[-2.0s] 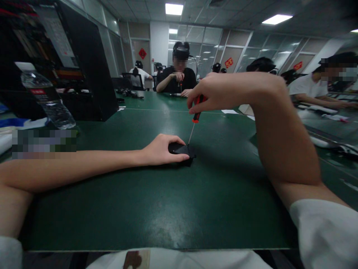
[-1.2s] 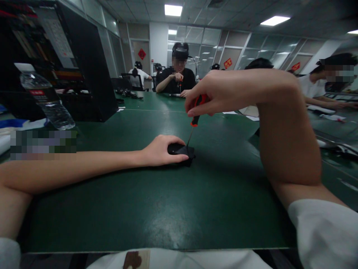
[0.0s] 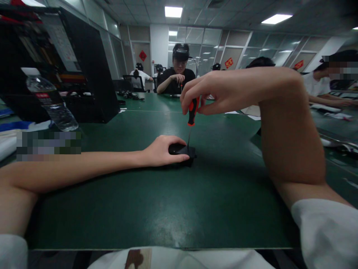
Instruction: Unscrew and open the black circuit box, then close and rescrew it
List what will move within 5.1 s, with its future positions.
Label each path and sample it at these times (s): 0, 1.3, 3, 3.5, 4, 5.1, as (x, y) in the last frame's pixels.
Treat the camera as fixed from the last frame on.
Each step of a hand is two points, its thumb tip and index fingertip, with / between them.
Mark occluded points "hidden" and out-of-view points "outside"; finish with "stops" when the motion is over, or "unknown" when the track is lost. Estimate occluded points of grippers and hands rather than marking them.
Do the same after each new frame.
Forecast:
red and black screwdriver: (191, 122) (195, 120) hidden hidden (220, 134) (219, 136)

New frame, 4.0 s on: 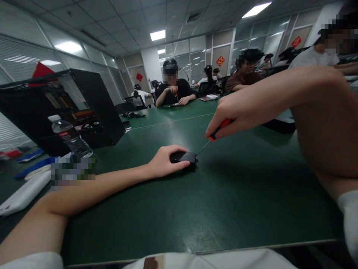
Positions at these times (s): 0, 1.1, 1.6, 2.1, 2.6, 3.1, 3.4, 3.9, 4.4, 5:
red and black screwdriver: (214, 136) (213, 138) (215, 142) (216, 145) (217, 148) (218, 149) (221, 152) (220, 148) (220, 149) (217, 153)
right hand: (213, 126)/(217, 133) (218, 138)/(216, 142) unknown

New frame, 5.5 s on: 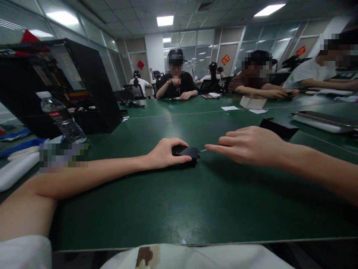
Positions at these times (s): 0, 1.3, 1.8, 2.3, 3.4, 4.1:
red and black screwdriver: (223, 147) (223, 145) (227, 147) (228, 143) (224, 152) (216, 157)
right hand: (223, 149)/(207, 147) (225, 145)/(208, 143) (229, 148)/(212, 148) (225, 149)/(212, 149) (219, 154)/(206, 157) (209, 159)/(202, 158)

